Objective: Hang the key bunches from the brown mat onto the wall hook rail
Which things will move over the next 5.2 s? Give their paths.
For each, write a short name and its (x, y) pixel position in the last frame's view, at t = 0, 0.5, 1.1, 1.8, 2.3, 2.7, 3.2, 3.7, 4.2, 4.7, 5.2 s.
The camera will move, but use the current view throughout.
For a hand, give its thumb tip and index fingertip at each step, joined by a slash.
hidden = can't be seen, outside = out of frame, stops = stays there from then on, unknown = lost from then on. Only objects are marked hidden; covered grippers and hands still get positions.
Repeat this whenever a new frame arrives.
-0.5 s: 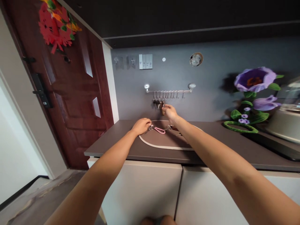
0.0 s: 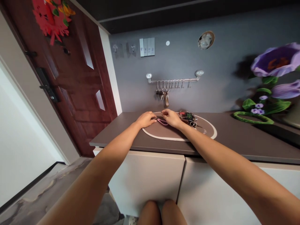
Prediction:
key bunch with pink loop: (162, 121) (162, 122) (161, 122) (159, 117) (165, 111) (162, 114) (165, 113) (170, 113) (166, 114) (164, 111) (167, 111)
left hand: (157, 121)/(157, 119) (156, 118)/(157, 121) (153, 112)/(153, 115) (153, 102)/(155, 104) (160, 100)/(161, 100) (160, 101)/(161, 102) (159, 99)/(160, 101) (165, 109)/(167, 104) (165, 104)/(166, 106) (164, 103)/(164, 105) (164, 104)/(165, 103)
right hand: (163, 116)/(161, 113) (166, 114)/(163, 112) (166, 114)/(162, 112) (167, 111)/(164, 108) (170, 103)/(169, 104) (165, 106)/(164, 108) (169, 103)/(167, 105) (173, 101)/(171, 103) (170, 102)/(168, 105) (168, 104)/(167, 105) (171, 102)/(171, 104)

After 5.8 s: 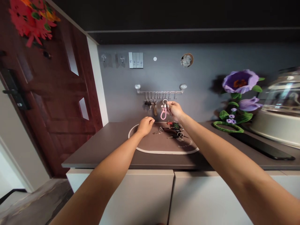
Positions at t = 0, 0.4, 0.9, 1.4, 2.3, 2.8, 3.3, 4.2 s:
key bunch with pink loop: (164, 111) (163, 108) (161, 107) (159, 107) (159, 106) (161, 108) (158, 109) (157, 109)
right hand: (167, 103)/(167, 103) (164, 101)/(162, 101) (162, 99)/(161, 100) (160, 98)/(160, 99) (160, 99)/(160, 99) (161, 100)/(161, 100) (161, 103)/(161, 103) (161, 105)/(161, 104)

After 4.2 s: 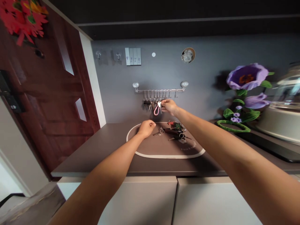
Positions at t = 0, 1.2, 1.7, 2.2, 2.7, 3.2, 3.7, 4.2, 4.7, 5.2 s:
key bunch with black fob: (168, 131) (168, 131) (168, 131) (167, 130) (165, 125) (164, 120) (162, 118) (160, 119) (155, 119) (152, 122)
left hand: (155, 125)/(156, 126) (157, 126)/(158, 127) (156, 126)/(157, 127) (156, 126)/(156, 126) (156, 125)/(157, 124) (162, 123)/(161, 123) (158, 119)/(160, 120) (156, 116)/(156, 117) (154, 112)/(156, 113) (151, 111)/(152, 112)
right hand: (161, 104)/(161, 103) (168, 118)/(168, 116) (168, 128)/(165, 129) (168, 130)/(166, 130) (170, 124)/(165, 123) (169, 120)/(165, 118) (169, 117)/(166, 116) (167, 118)/(164, 117) (164, 122)/(161, 120) (163, 126)/(162, 127)

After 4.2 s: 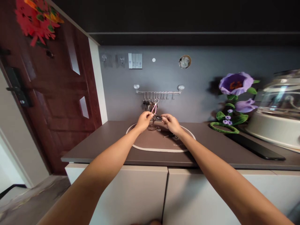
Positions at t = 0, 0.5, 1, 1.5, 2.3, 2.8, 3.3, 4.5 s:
key bunch with black fob: (157, 118) (152, 118) (149, 120) (148, 120) (150, 121) (151, 120) (151, 119) (149, 119)
small silver key ring: (157, 129) (157, 129) (157, 129) (159, 128) (159, 123) (162, 107) (159, 102) (158, 104)
left hand: (153, 115)/(154, 116) (152, 111)/(153, 113) (149, 110)/(150, 111) (148, 111)/(149, 112) (150, 113)/(151, 114) (152, 112)/(152, 113) (151, 112)/(152, 113) (149, 111)/(149, 112)
right hand: (163, 117)/(161, 116) (160, 121)/(158, 119) (160, 125)/(159, 125) (160, 127)/(160, 129) (160, 118)/(161, 120) (162, 102)/(163, 105) (160, 95)/(160, 99) (153, 112)/(152, 114)

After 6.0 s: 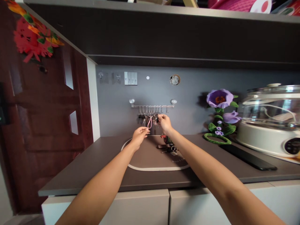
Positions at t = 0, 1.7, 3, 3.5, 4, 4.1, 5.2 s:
large bunch of dark keys: (172, 149) (172, 149) (172, 149) (182, 156) (174, 147) stops
left hand: (149, 129)/(149, 129) (151, 131)/(150, 131) (165, 150)/(164, 153) (157, 145)/(157, 146) (153, 135)/(152, 136) (153, 134)/(151, 135) (150, 131)/(150, 132)
right hand: (158, 114)/(158, 116) (158, 116)/(158, 117) (170, 137)/(168, 135) (170, 137)/(167, 137) (167, 136)/(164, 134) (166, 136)/(163, 135) (162, 136)/(160, 136)

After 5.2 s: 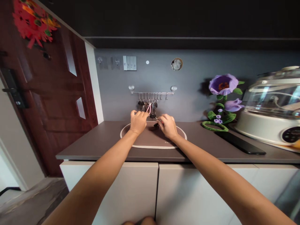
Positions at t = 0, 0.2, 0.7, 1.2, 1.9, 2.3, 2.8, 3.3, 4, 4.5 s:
large bunch of dark keys: (157, 123) (157, 124) (162, 123) (163, 117) (160, 104) (158, 105) (158, 105) (158, 106) stops
left hand: (147, 116)/(148, 116) (145, 116)/(146, 117) (154, 123)/(153, 125) (152, 121)/(151, 124) (148, 120)/(149, 123) stops
right hand: (158, 120)/(157, 120) (159, 119)/(158, 121) (163, 115)/(162, 117) (165, 107)/(164, 110) (161, 96)/(162, 100) (161, 96)/(161, 100) (160, 97)/(161, 101) (160, 99)/(160, 102) (164, 110)/(164, 108) (165, 125)/(168, 124)

